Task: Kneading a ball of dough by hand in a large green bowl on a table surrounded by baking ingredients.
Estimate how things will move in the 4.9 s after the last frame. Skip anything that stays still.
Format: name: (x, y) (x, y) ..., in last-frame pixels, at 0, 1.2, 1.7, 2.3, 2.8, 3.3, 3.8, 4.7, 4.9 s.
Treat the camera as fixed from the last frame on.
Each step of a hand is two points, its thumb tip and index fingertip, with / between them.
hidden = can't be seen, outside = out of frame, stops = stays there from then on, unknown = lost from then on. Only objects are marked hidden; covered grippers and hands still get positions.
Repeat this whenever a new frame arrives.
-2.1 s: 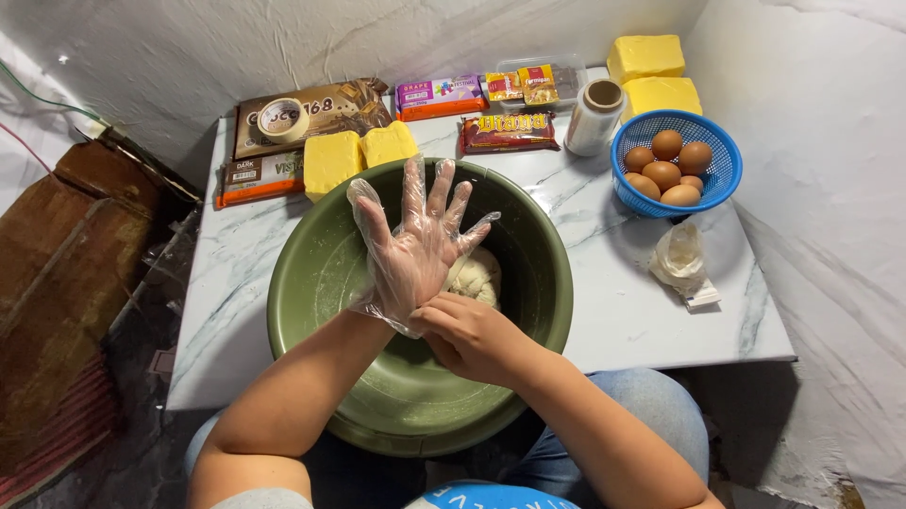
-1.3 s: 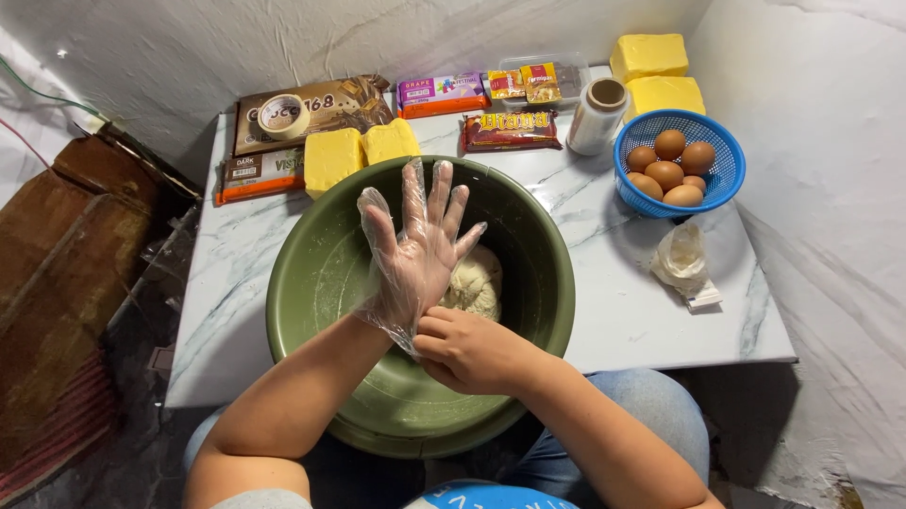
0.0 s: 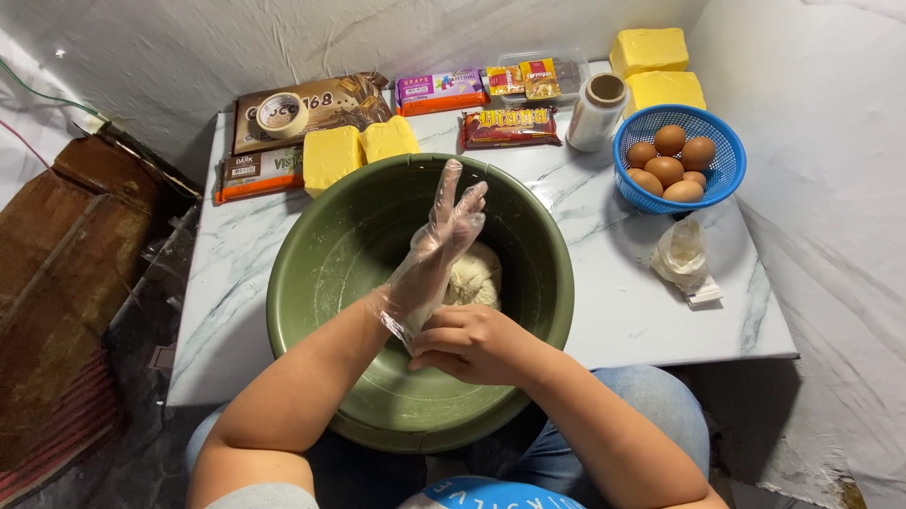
ball of pale dough: (469, 279) (479, 314) (460, 344) (457, 332) (462, 299) (458, 294) stops
left hand: (471, 220)/(457, 162) (510, 324)/(491, 301) (481, 371)/(458, 364) (441, 360)/(446, 361) (470, 288)/(474, 290) (457, 286)/(468, 270) (472, 197)/(467, 156) (701, 256)/(692, 255) (698, 254)/(687, 256)
right hand: (413, 353)/(414, 351) (549, 253)/(521, 208) (536, 237)/(514, 206) (538, 244)/(518, 200) (542, 249)/(522, 203) (541, 229)/(542, 198) (742, 225)/(737, 223) (820, 207)/(820, 203) (811, 205)/(812, 203)

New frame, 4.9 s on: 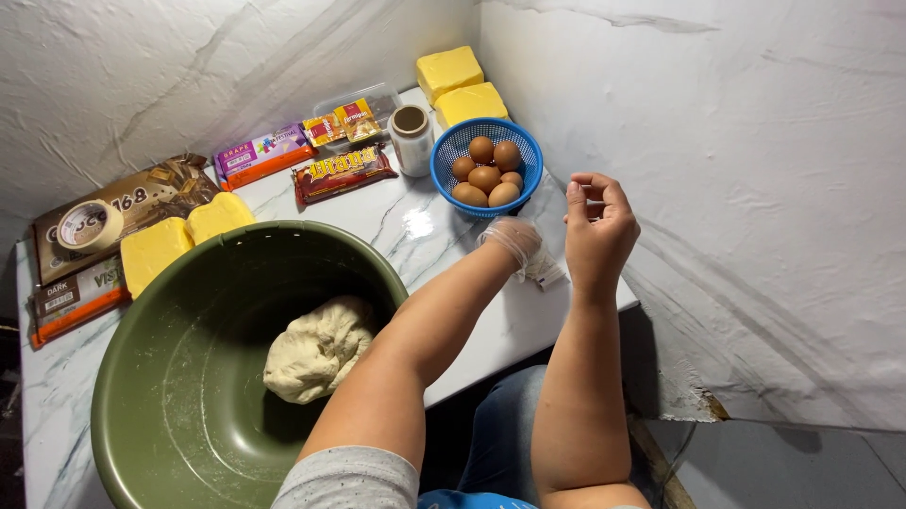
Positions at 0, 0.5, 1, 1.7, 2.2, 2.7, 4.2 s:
left hand: (541, 237)/(535, 240) (539, 223)/(529, 227) (291, 321)/(296, 308) (200, 379)/(206, 374) (181, 405)/(219, 384) (153, 404)/(178, 384) (276, 278)/(306, 273)
right hand: (575, 184)/(575, 182) (600, 181)/(601, 177) (560, 174)/(560, 171) (494, 178)/(495, 175) (489, 185)/(489, 183) (481, 189)/(480, 186) (366, 271)/(373, 258)

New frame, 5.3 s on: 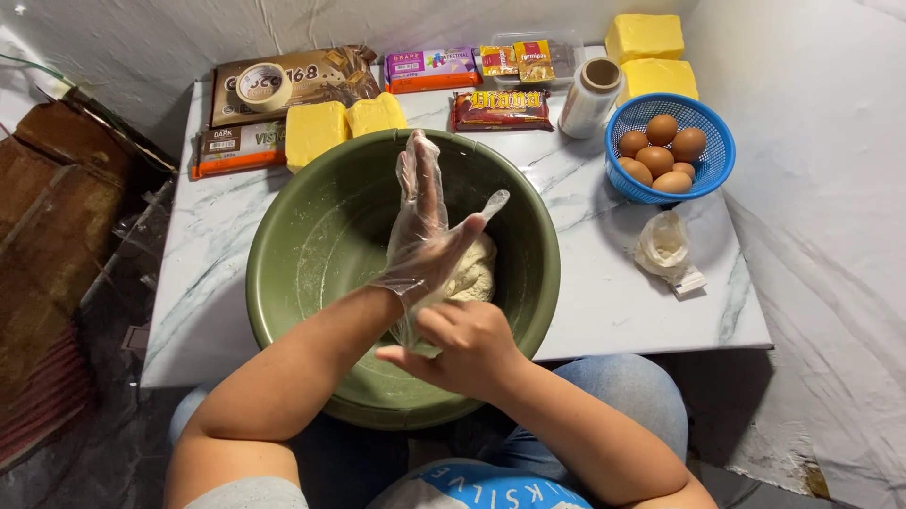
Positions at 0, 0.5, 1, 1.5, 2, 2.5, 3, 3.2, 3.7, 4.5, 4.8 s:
ball of pale dough: (462, 271) (462, 271) (462, 271) (432, 270) (433, 274) (432, 302) (432, 320) (431, 314) (437, 219) (416, 323) (415, 328)
large green bowl: (403, 277) (403, 277) (403, 277) (402, 279) (415, 283) (422, 296) (421, 298) (420, 299) (425, 297) (420, 296) (417, 295)
left hand: (483, 223)/(422, 147) (497, 233)/(441, 140) (486, 250)/(459, 191) (484, 285)/(468, 235) (480, 271)/(465, 242) (494, 270)/(486, 285) (473, 306)/(469, 306) (466, 308)/(460, 306) (419, 291)/(407, 284) (412, 383)/(436, 346) (405, 401)/(427, 363)
right hand: (384, 350)/(430, 339) (427, 308)/(404, 297) (391, 386)/(393, 388) (382, 434)/(401, 419) (512, 206)/(526, 191) (524, 240)/(523, 168) (526, 237)/(524, 168) (524, 236)/(524, 168) (523, 236)/(521, 173) stops

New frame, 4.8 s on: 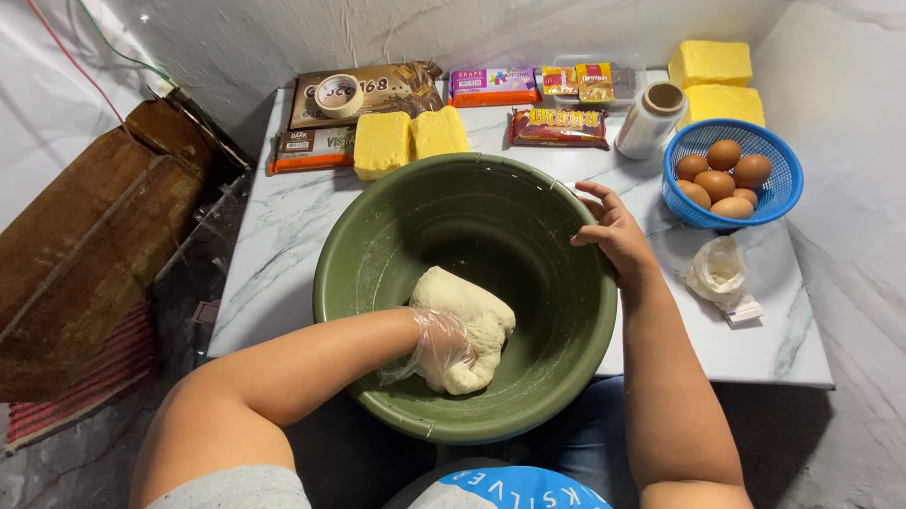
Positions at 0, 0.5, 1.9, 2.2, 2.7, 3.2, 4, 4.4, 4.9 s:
ball of pale dough: (464, 325) (482, 306) (503, 288) (498, 292) (511, 302) (523, 288) (490, 307) (510, 292) (514, 284)
left hand: (447, 394)/(469, 362) (502, 355)/(510, 336) (521, 224)/(528, 195) (525, 279)/(497, 269) (544, 293)/(514, 274) (541, 318)/(527, 277) (520, 329)/(485, 317) (536, 272)/(521, 278) (532, 236)/(525, 257)

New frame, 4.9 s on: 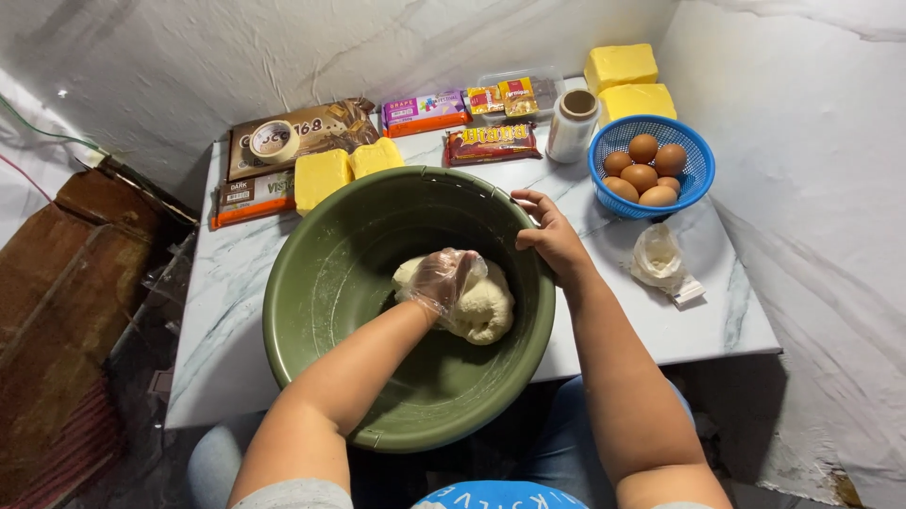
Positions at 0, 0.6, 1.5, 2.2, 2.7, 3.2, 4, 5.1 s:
ball of pale dough: (464, 298) (454, 296) (448, 295) (461, 317) (469, 296) (462, 316) (453, 343) (464, 320)
large green bowl: (409, 308) (409, 307) (404, 311) (408, 313) (407, 312) (401, 338) (402, 333) (411, 319)
left hand: (471, 249)/(472, 270) (425, 224)/(410, 229) (473, 308)/(460, 298) (493, 329)/(470, 312) (505, 250)/(471, 266) (480, 257)/(471, 287) (480, 389)/(445, 391) (478, 267)/(475, 287)

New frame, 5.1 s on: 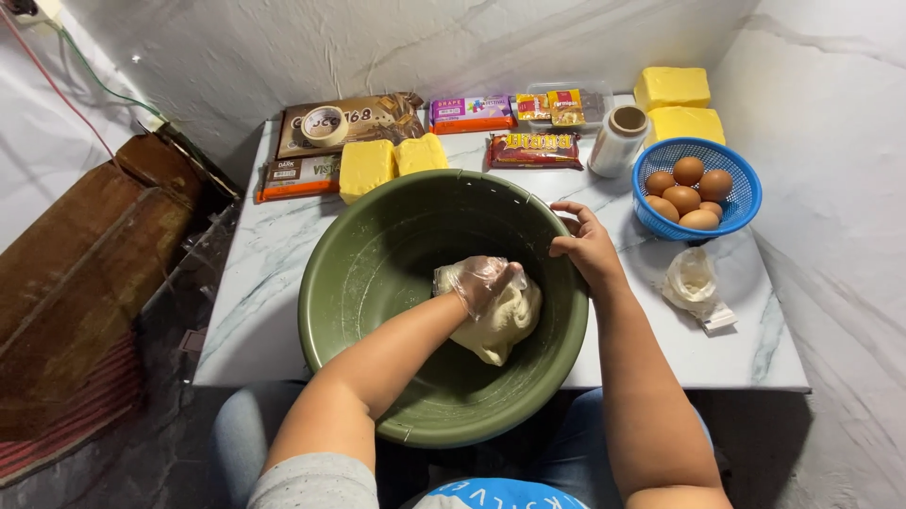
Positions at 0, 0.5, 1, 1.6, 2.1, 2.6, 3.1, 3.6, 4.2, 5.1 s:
ball of pale dough: (494, 315) (489, 313) (489, 315) (468, 326) (426, 346) (464, 329) (480, 310) (478, 307) (474, 308) (476, 330)
large green bowl: (443, 307) (441, 305) (444, 307) (437, 302) (438, 304) (438, 301) (444, 287) stops
left hand: (514, 265)/(506, 285) (518, 272)/(517, 221) (534, 315)/(509, 294) (485, 365)/(469, 332) (407, 400)/(405, 368) (468, 358)/(467, 329) (503, 302)/(498, 287) (509, 291)/(501, 271) (517, 283)/(472, 266) (528, 354)/(498, 329)

